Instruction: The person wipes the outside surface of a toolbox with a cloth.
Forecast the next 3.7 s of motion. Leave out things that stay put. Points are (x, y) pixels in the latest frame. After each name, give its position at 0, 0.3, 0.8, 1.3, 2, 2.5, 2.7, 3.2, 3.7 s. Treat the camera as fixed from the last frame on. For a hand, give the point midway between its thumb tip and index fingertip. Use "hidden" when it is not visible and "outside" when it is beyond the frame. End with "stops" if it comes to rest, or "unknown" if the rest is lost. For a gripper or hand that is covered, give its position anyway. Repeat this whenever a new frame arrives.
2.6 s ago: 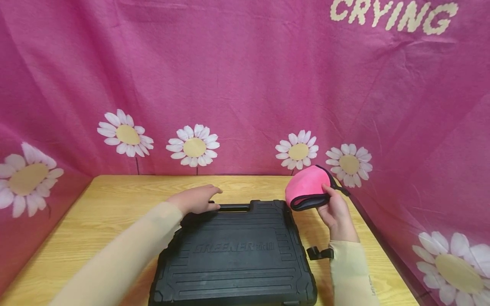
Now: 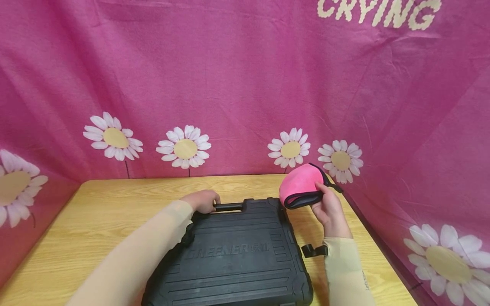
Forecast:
black toolbox with orange latches: (228, 250) (228, 246) (223, 235) (221, 216) (222, 199) (221, 202) (222, 203) (222, 204) (222, 209)
pink cloth with black trim: (303, 186) (309, 183) (314, 181) (318, 181) stops
left hand: (221, 207) (222, 196) (217, 180) (215, 166) (216, 162) (220, 172) (227, 174) (239, 175) (240, 185)
right hand: (314, 178) (322, 177) (326, 175) stops

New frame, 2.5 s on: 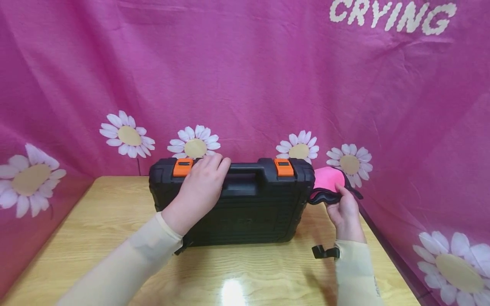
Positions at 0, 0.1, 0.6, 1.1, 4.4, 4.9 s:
black toolbox with orange latches: (231, 201) (232, 201) (232, 202) (232, 206) (234, 237) (235, 239)
left hand: (230, 171) (237, 173) (248, 174) (249, 185) (252, 282) (254, 284)

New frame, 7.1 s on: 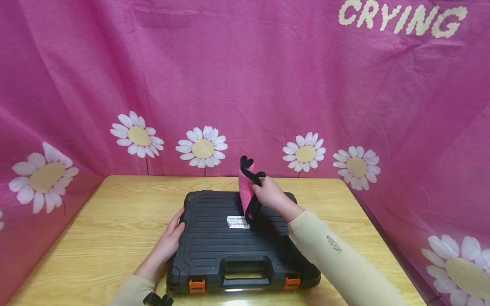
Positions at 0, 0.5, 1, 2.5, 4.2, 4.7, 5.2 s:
pink cloth with black trim: (249, 189) (226, 198) (214, 199) (220, 260) hidden (234, 193) (239, 198)
right hand: (255, 185) (223, 195) (209, 208) (209, 283) unknown

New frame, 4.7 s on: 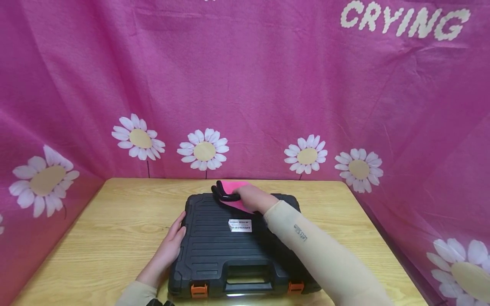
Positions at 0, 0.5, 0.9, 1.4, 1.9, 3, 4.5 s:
pink cloth with black trim: (236, 196) (241, 201) (244, 222) (249, 243) (252, 247) (258, 200) (267, 208)
right hand: (239, 197) (241, 212) (242, 235) (246, 256) (251, 259) (262, 202) (265, 215)

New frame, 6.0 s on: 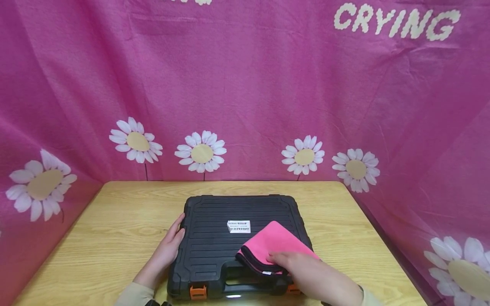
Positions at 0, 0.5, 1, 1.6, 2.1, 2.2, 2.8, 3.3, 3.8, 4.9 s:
pink cloth with black trim: hidden (271, 231) (272, 208) (276, 196) (277, 196) (278, 198) (286, 214) (289, 231) (293, 250) hidden

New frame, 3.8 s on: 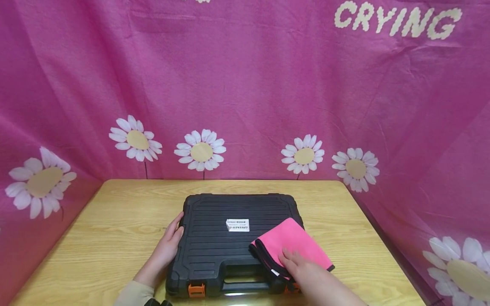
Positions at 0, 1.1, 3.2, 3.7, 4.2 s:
pink cloth with black trim: (292, 249) hidden hidden (330, 233) (331, 234)

